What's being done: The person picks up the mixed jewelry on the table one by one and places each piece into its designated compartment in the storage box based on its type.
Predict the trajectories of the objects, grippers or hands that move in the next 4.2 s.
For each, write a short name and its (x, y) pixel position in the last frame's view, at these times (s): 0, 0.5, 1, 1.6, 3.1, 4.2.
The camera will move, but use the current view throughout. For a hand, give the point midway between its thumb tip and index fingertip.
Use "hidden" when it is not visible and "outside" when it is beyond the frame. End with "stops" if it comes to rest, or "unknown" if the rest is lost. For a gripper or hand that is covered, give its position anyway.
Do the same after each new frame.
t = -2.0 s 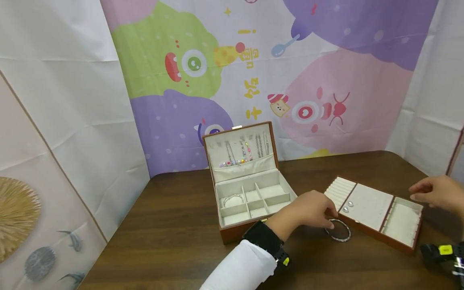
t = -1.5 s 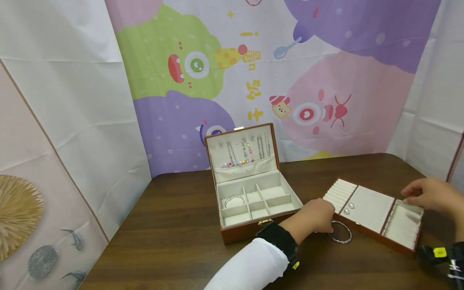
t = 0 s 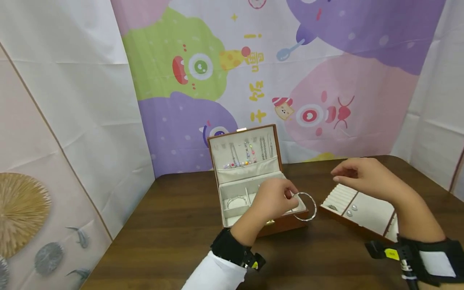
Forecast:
silver bangle bracelet: (304, 207) (282, 184) (277, 175) (278, 177) (283, 176) (273, 171)
left hand: (289, 195) (266, 178) (261, 170) (262, 174) (224, 193) (225, 194)
right hand: (326, 177) (288, 173) (282, 169) (282, 170) (285, 170) (272, 166)

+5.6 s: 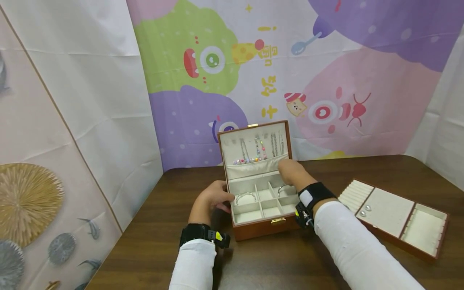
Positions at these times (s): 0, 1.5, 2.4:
left hand: (233, 191) (231, 190) (252, 182)
right hand: (283, 177) (286, 181) (335, 186)

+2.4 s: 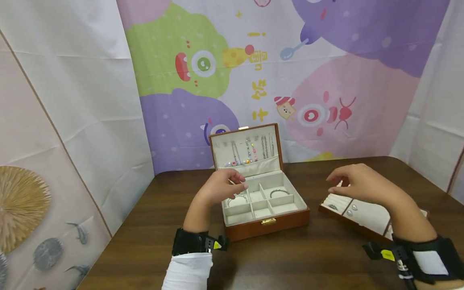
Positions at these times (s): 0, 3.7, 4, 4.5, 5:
brown jewelry tray with cream lining: (371, 216) (356, 180) (343, 172) (318, 171) (293, 176)
left hand: (243, 183) (305, 181) (292, 175) (271, 173) (251, 183)
right hand: (322, 186) (387, 182) (373, 175) (347, 173) (321, 171)

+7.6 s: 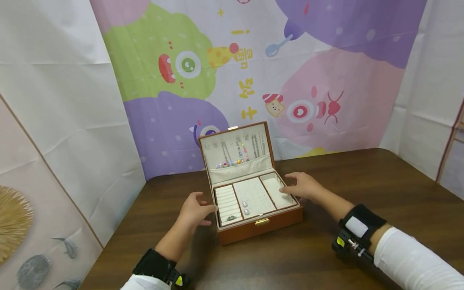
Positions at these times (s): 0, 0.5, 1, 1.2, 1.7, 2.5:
brown leather jewelry box with hinged lid: (253, 196) (253, 196) (261, 192) (263, 191) (263, 191) hidden
left hand: (211, 198) (217, 201) (224, 196) (227, 193) (225, 187) unknown
right hand: (277, 181) (279, 184) (288, 186) (291, 187) (290, 181) unknown

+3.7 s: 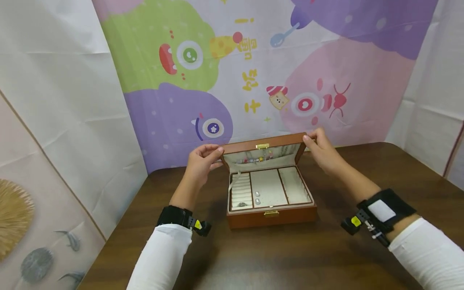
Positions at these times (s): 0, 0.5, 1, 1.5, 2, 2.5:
left hand: (220, 149) (224, 175) (229, 197) (234, 199) (263, 199) unknown
right hand: (300, 139) (304, 169) (308, 190) (303, 191) (267, 197) unknown

